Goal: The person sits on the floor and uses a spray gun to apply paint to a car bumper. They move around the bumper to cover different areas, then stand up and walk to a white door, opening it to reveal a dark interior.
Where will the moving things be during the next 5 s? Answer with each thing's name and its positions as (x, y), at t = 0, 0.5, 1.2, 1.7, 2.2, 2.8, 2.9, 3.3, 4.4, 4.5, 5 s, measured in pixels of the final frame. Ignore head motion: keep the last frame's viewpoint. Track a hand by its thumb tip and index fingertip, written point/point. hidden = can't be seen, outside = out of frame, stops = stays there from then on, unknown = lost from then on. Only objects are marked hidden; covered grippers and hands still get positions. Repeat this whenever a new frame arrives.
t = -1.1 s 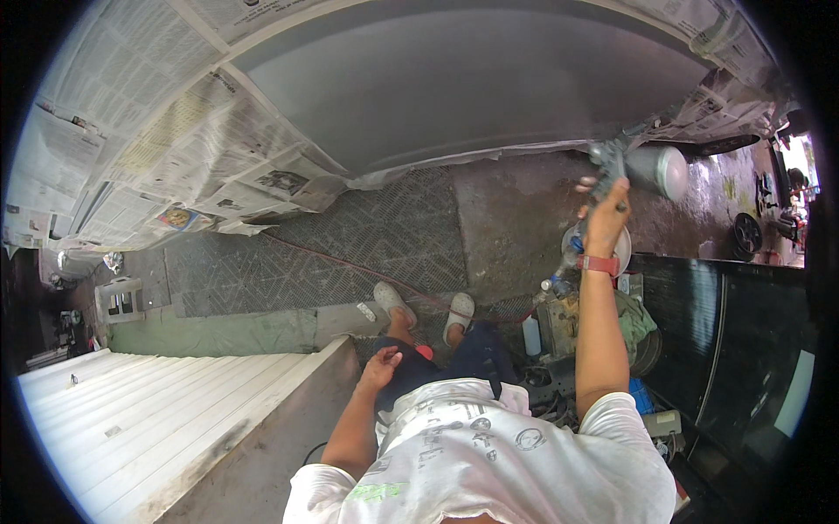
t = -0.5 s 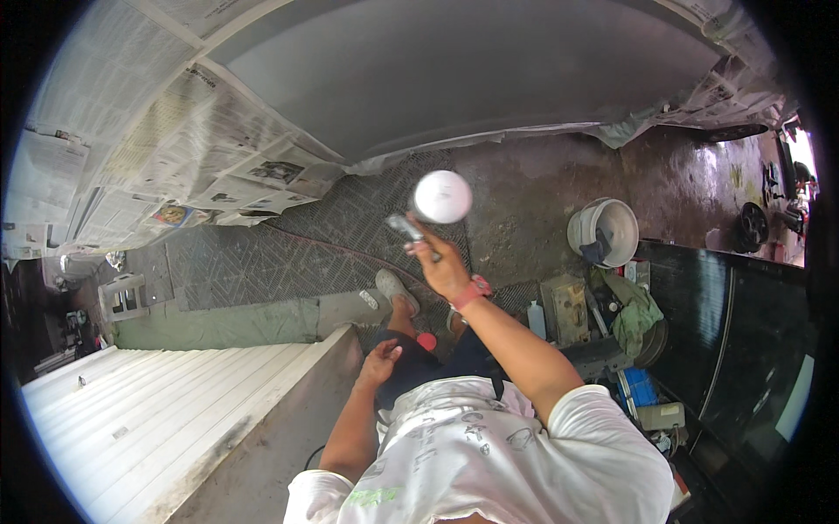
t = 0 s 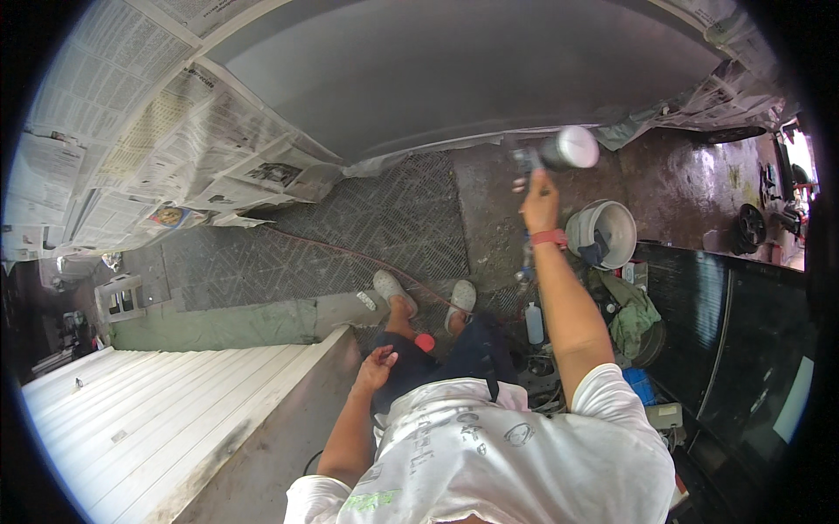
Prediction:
paint spray gun with metal cup: (543, 162) (542, 220) (305, 327) (195, 338) (135, 361) (106, 351) (106, 355) (126, 370) (111, 348) (109, 341) (89, 294)
red air hose: (361, 258) (361, 258) (361, 258) (312, 261) (201, 308) (184, 294) (182, 291) (161, 273) (188, 222) (185, 224) (131, 232)
left hand: (395, 354)/(390, 347) (454, 308)/(451, 294) (304, 322)/(314, 322) (183, 334)/(196, 333) (128, 357)/(140, 355) (103, 344)/(110, 343) (103, 348)/(110, 347) (120, 364)/(125, 364) (106, 344)/(109, 342) (104, 336)/(108, 335) (85, 293)/(91, 292)
right hand: (536, 169)/(521, 178) (520, 238)/(531, 215) (368, 334)/(351, 286) (281, 307)/(286, 295) (187, 318)/(194, 315) (159, 306)/(164, 307) (155, 301)/(161, 303) (125, 295)/(128, 294) (134, 246)/(137, 231) (134, 245)/(136, 230) (89, 288)/(89, 284)

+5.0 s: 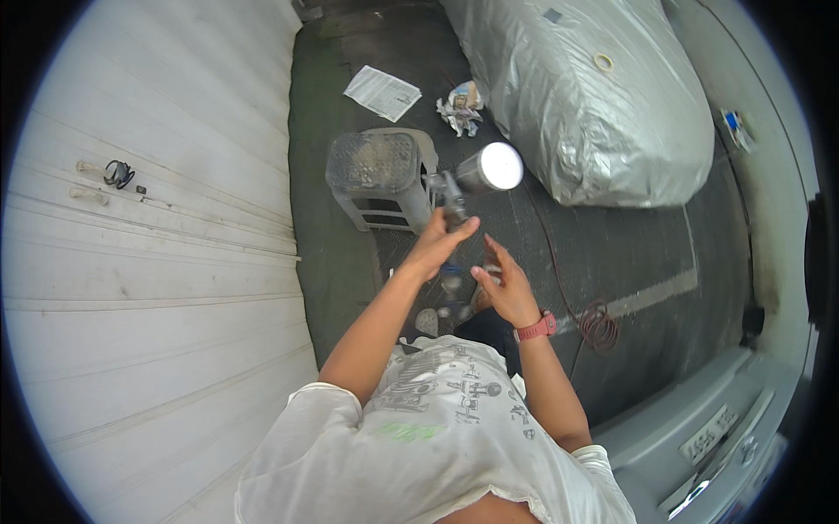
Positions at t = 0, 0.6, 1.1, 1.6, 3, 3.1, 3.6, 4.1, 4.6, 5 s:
paint spray gun with metal cup: (456, 196) (493, 211) (473, 223) (463, 213) hidden hidden hidden hidden hidden hidden
white folding door panel: (157, 354) (157, 354) (157, 354) (157, 354) (65, 370) (69, 365) (122, 318) (110, 291) (143, 373) (160, 403)
white folding door panel with handles: (170, 111) (170, 111) (170, 111) (170, 111) (119, 132) (123, 133) (154, 127) (170, 131) (157, 133) (157, 133)
left hand: (468, 217)/(461, 211) (479, 280)/(465, 282) (467, 329)/(440, 320) (329, 295)/(303, 301) (81, 265)/(82, 260) (80, 271)/(84, 265) (93, 284)/(94, 290) (87, 305)/(84, 300) (121, 415)/(114, 407) (163, 471)/(160, 469)
right hand: (478, 269)/(489, 242) (498, 222)/(504, 216) (480, 231)/(484, 227) (475, 220)/(480, 208) (92, 191)/(90, 176) (92, 184)/(91, 169) (116, 119)/(116, 112) (118, 96)/(120, 93) (120, 232)/(116, 231) (185, 319)/(179, 323)

